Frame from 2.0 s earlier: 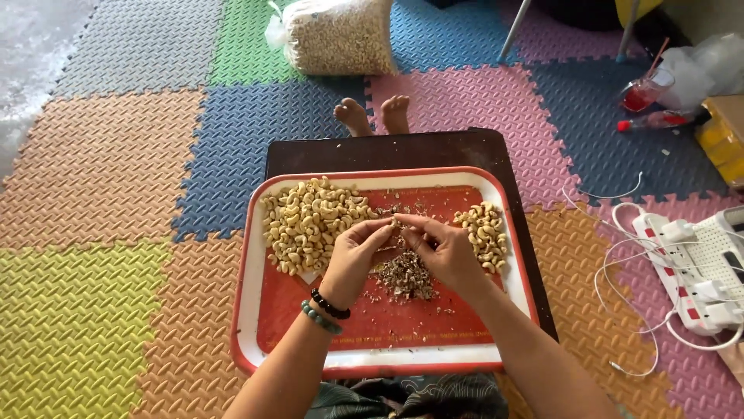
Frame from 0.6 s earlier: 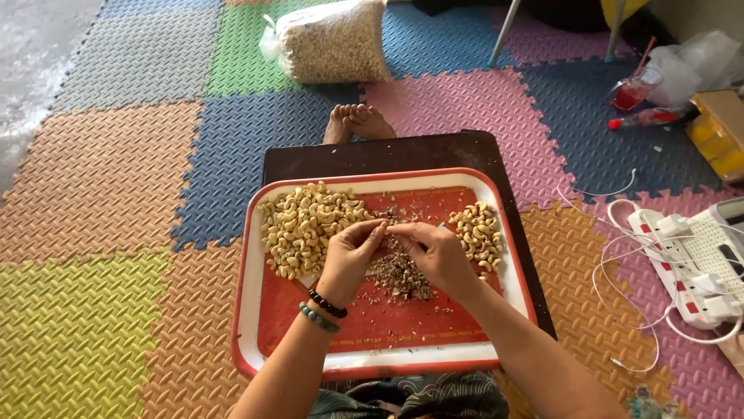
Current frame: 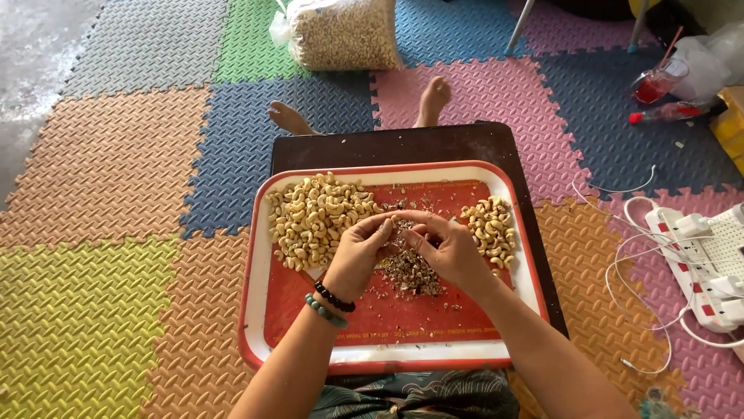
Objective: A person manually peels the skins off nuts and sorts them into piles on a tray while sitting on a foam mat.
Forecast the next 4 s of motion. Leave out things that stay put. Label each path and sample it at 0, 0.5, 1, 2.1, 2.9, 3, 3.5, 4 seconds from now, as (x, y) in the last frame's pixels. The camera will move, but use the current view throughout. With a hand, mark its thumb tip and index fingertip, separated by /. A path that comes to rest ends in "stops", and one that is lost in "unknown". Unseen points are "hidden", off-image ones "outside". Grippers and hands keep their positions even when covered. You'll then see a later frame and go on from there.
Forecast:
small dark-handled peeling knife: (431, 237) (428, 239) hidden (463, 225) (431, 226) (436, 229) stops
cashew nut: hidden hidden hidden (443, 241) (411, 220) (401, 219) stops
left hand: (390, 222)/(398, 214) (390, 223)/(398, 218) (395, 226)/(401, 221) (394, 228)/(396, 214) (402, 229)/(405, 218) stops
right hand: (404, 235)/(398, 213) (405, 232)/(398, 217) (413, 229)/(403, 215) (444, 247)/(437, 209) (411, 219)/(416, 190) (417, 214)/(409, 198) (406, 226)/(396, 212) (411, 224)/(403, 215)

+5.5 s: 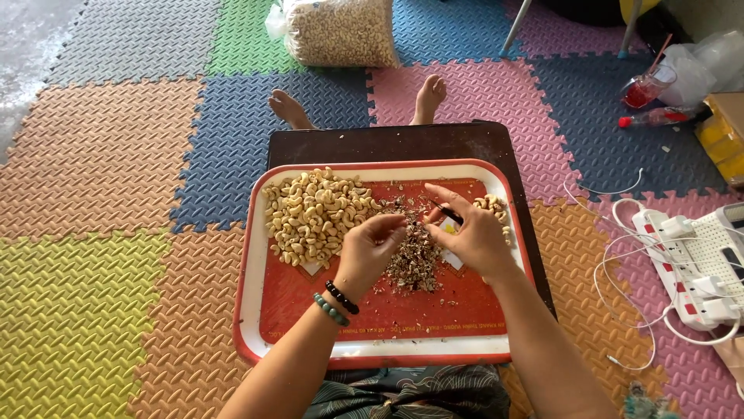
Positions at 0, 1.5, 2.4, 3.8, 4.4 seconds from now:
small dark-handled peeling knife: (451, 215) (436, 235) stops
cashew nut: (424, 223) (402, 221) stops
left hand: (400, 232)/(402, 218) (403, 229)/(396, 221) (394, 217)/(397, 214) (391, 220)/(393, 212) (399, 225)/(400, 205)
right hand: (431, 230)/(425, 186) (412, 231)/(403, 217) (412, 231)/(404, 215) (417, 226)/(407, 215) (410, 228)/(405, 216)

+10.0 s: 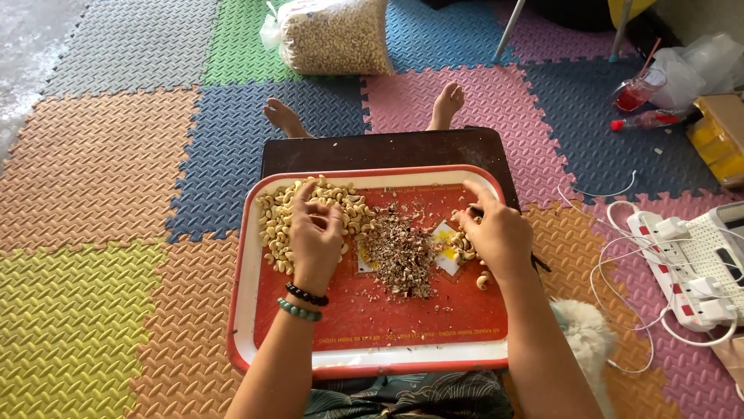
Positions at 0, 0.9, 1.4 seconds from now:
small dark-handled peeling knife: (511, 241) (516, 248) (444, 229)
cashew nut: hidden (458, 242) (415, 237)
left hand: (336, 208)/(315, 184) (394, 240)/(400, 227) (406, 251)/(412, 232)
right hand: (459, 218)/(465, 186) (465, 245)/(453, 217) (415, 239)/(419, 191)

